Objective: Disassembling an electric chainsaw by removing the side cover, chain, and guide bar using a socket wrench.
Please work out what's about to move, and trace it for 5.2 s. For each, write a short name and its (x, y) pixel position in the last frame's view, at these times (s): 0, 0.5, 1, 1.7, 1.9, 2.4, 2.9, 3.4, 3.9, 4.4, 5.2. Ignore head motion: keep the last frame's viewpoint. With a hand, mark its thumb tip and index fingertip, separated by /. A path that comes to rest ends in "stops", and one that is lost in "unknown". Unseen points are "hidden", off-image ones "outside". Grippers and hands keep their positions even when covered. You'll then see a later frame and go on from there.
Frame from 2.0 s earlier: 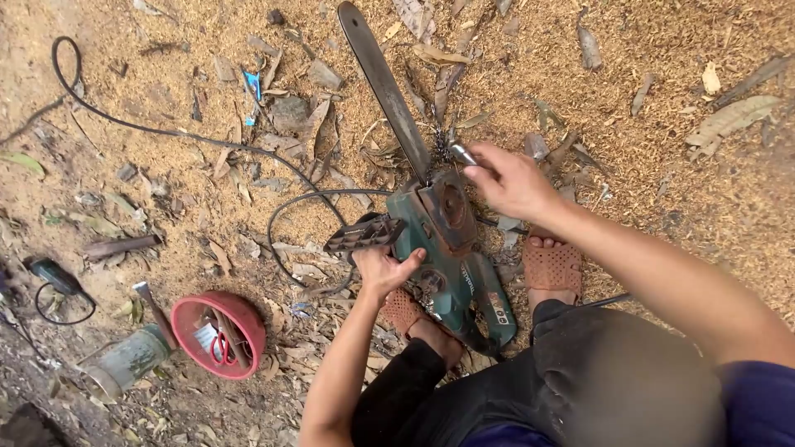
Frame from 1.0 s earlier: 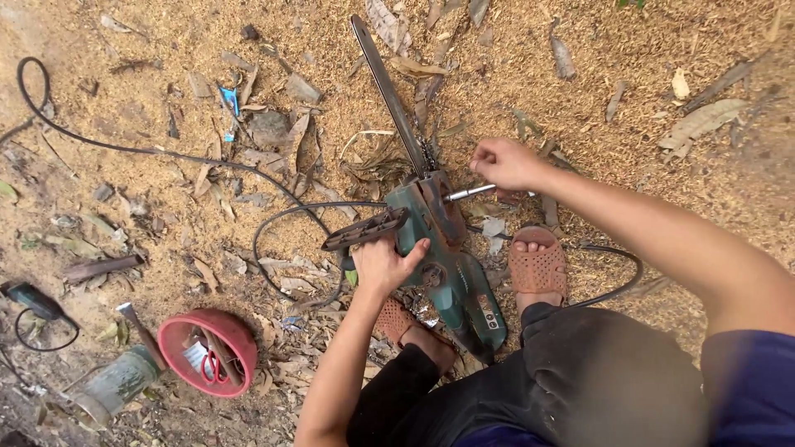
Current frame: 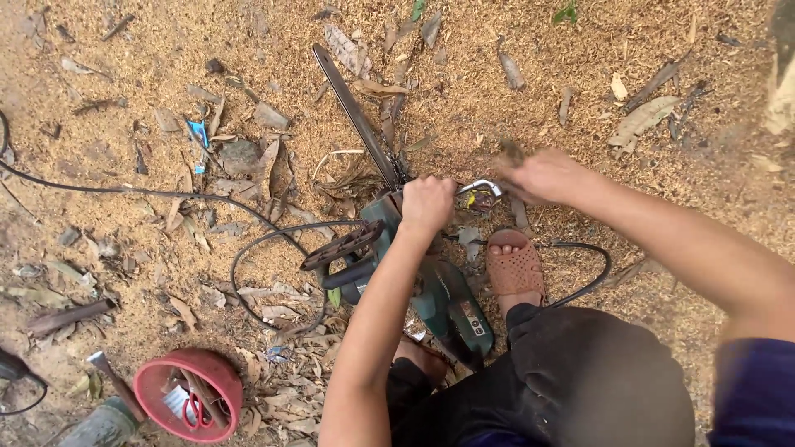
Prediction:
green electric chainsaw body: (422, 276) (418, 278) (416, 281) stops
L-shaped metal socket wrench: (478, 185) (471, 189) (465, 194) (471, 199) (474, 200) (472, 199) (471, 201) (472, 192) (473, 187) (500, 169) (500, 169)
left hand: (443, 194)/(443, 196) (442, 193)/(443, 196) (444, 204)/(446, 201) (446, 206)/(451, 202) (450, 203)/(457, 200) (449, 199)/(453, 204) (450, 201)/(450, 202) (449, 198)/(450, 199) (398, 211)/(372, 218) (378, 280)/(366, 265) (380, 281)/(364, 267)
right hand: (521, 183)/(514, 181) (489, 200)/(492, 194) (486, 179)/(477, 177) (498, 212)/(498, 191) (492, 208)/(493, 204) (485, 193)/(488, 181) (487, 207)/(483, 195) (488, 160)/(486, 187) (502, 168)/(493, 159) (417, 216)/(425, 227) (414, 218)/(416, 221)

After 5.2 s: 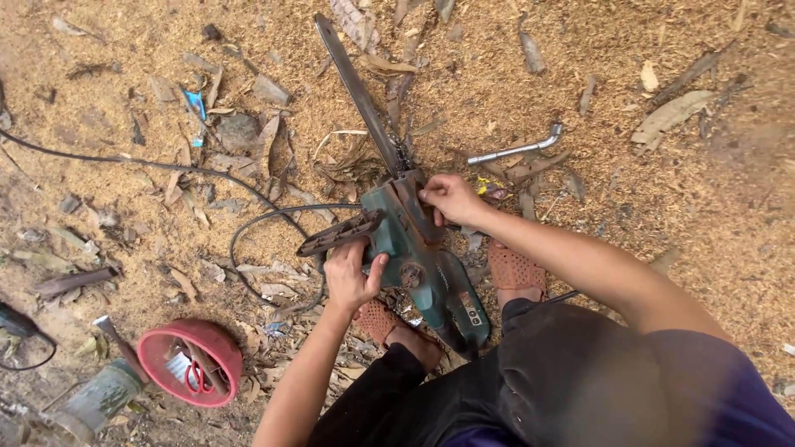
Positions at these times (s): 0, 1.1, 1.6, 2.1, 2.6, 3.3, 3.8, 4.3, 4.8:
rusty chainsaw side cover: (422, 206) (422, 206) (426, 211) (426, 216) (426, 214) (556, 148) outside hidden hidden
saw chain loop: (404, 149) (404, 149) (404, 149) (404, 149) (404, 149) (404, 149) (404, 149) (404, 149) (415, 183)
left hand: (385, 256)/(370, 242) (382, 247)/(370, 255) (374, 254)/(366, 261) (372, 254)/(364, 259) (374, 254)/(365, 257) (380, 247)/(369, 253) (374, 239)/(362, 248) (380, 253)/(367, 257) (383, 255)/(370, 257)
right hand: (423, 191)/(425, 194) (494, 191)/(502, 161) (414, 238)/(427, 172) (415, 239)/(420, 196) (416, 241)/(421, 199) (542, 191)/(562, 143) outside (653, 96)/(678, 43) (427, 228)/(429, 223)

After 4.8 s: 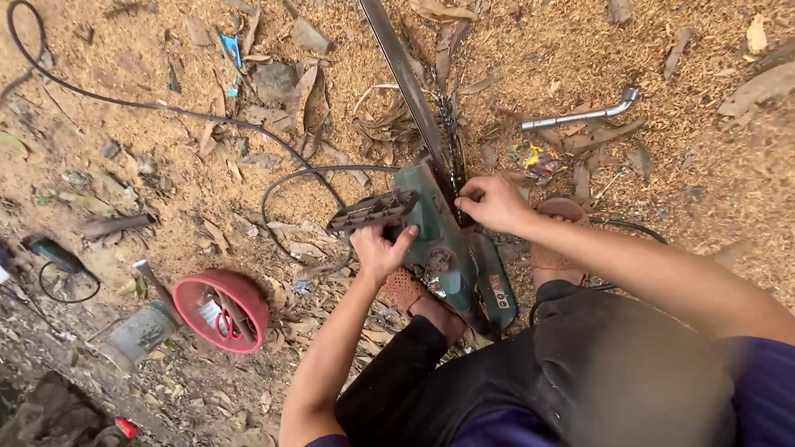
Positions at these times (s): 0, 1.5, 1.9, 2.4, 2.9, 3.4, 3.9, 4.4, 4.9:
green electric chainsaw body: (441, 246) (460, 287) stops
saw chain loop: (453, 155) (592, 431) outside (697, 37) (565, 142) (537, 87) (645, 299) outside hidden
steel guide bar: (405, 77) (405, 77) (405, 77) (405, 77) (405, 77) (405, 77) (431, 104) (451, 95) (570, 73)
left hand: (412, 230)/(398, 229) (517, 182)/(519, 107) (490, 170)/(495, 161) (386, 92)/(398, 94) (371, 107)/(378, 107) (343, 110)/(336, 104) (408, 94)/(411, 100) (451, 113)/(454, 111) (558, 145)/(567, 107)

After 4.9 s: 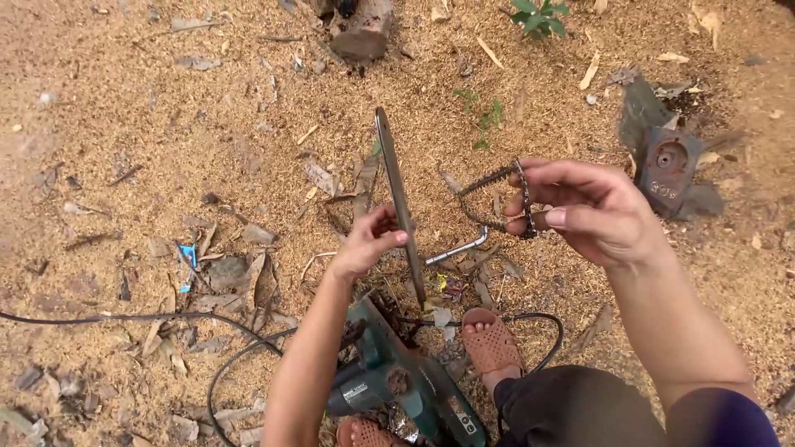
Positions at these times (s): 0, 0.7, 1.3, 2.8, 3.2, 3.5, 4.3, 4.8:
saw chain loop: (499, 199) (461, 210) (450, 244) (368, 308) (374, 257) (410, 209) (402, 210) (391, 201)
steel guide bar: (400, 205) (412, 242) (414, 258) outside (401, 348) (395, 243) (367, 247) (361, 235)
left hand: (407, 238)/(407, 223) (438, 257)/(413, 224) (437, 252)/(405, 217) (412, 369)/(414, 365) (424, 309)/(423, 272) (434, 240)/(403, 214) (375, 218)/(373, 198) (451, 231)/(363, 182)
right hand: (556, 220)/(530, 174) (491, 239)/(471, 196) (487, 269)/(460, 235) (397, 239)/(370, 238) (415, 251)/(397, 195) (421, 232)/(440, 201) (422, 207)/(426, 200) (404, 195)/(415, 190)

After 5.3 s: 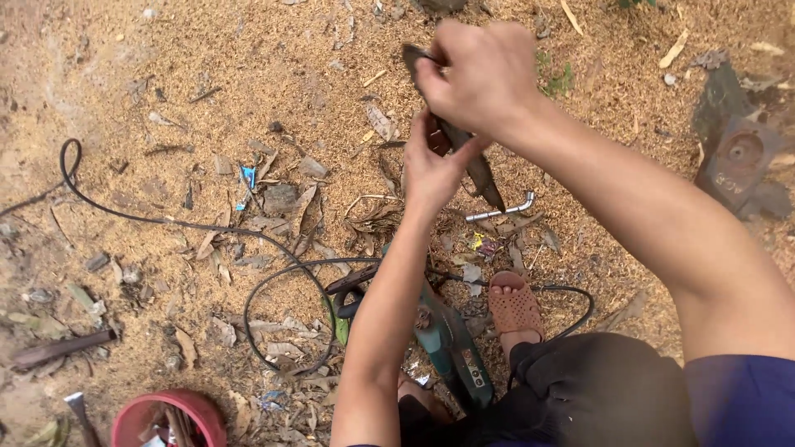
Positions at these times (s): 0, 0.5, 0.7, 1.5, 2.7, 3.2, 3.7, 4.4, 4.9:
saw chain loop: (462, 149) (428, 173) (425, 166) (417, 157) (427, 166) (422, 169) (423, 169) (416, 177) (390, 197)
steel guide bar: (457, 134) (425, 167) (422, 161) (383, 144) (404, 163) (399, 166) (400, 168) (394, 174) (384, 179)
left hand: (493, 135)/(447, 112) (390, 135)/(389, 146) (368, 131)/(380, 139) (320, 127)/(338, 140) (367, 139)/(371, 159) (366, 141)/(367, 165) (369, 143)/(368, 171) (368, 152)/(367, 164) (380, 167)/(375, 156)
right hand: (431, 56)/(444, 67) (509, 142)/(503, 131) (460, 198)/(454, 167) (482, 182)/(483, 183) (517, 169)/(520, 169) (513, 181)/(515, 177) (516, 176)/(519, 171) (508, 204)/(512, 201) (460, 288)/(444, 272)

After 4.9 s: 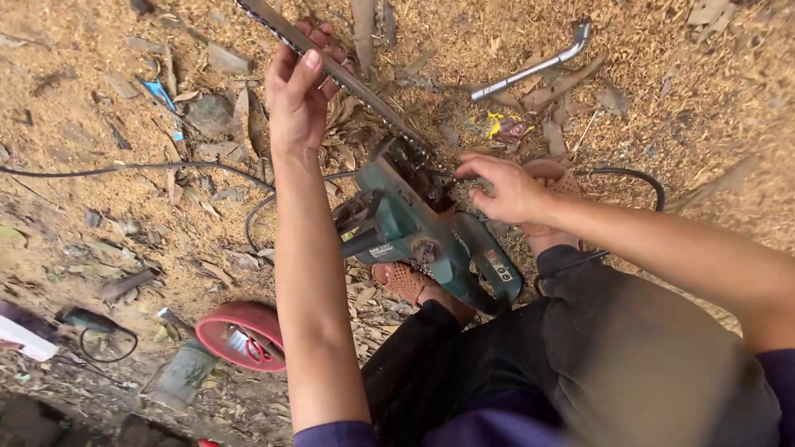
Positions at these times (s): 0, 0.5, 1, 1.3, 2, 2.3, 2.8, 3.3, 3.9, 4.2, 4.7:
saw chain loop: (354, 93) (357, 100) (364, 103) (324, 82) (197, 200) (180, 222) (190, 240) (194, 237) (198, 237) stops
steel guide bar: (333, 72) (351, 73) (360, 75) (301, 38) (174, 195) (155, 209) (176, 222) (187, 219) (192, 219) stops
small thin wooden stick: (585, 132) (585, 132) (585, 132) (585, 132) (535, 128) (515, 126) (387, 154) (408, 180) (419, 193) (432, 197) (416, 177)
left hand: (316, 58)/(307, 29) (336, 60)/(328, 19) (351, 68)/(341, 18) (317, 65)/outside (77, 223)/(84, 157) (76, 248)/(79, 195) (100, 255)/(92, 209) (108, 250)/(107, 198) (116, 248)/(125, 191) (113, 247)/(123, 190) (119, 249)/(112, 203)
right hand: (480, 195)/(459, 174) (471, 212)/(443, 200) (476, 211)/(446, 198) (479, 206)/(466, 196) (580, 145)/(569, 130) (545, 120)/(547, 130) (410, 139)/(423, 149) (432, 165)/(436, 174) (436, 191)/(428, 193) (460, 188)/(456, 196) (443, 157)/(447, 174)

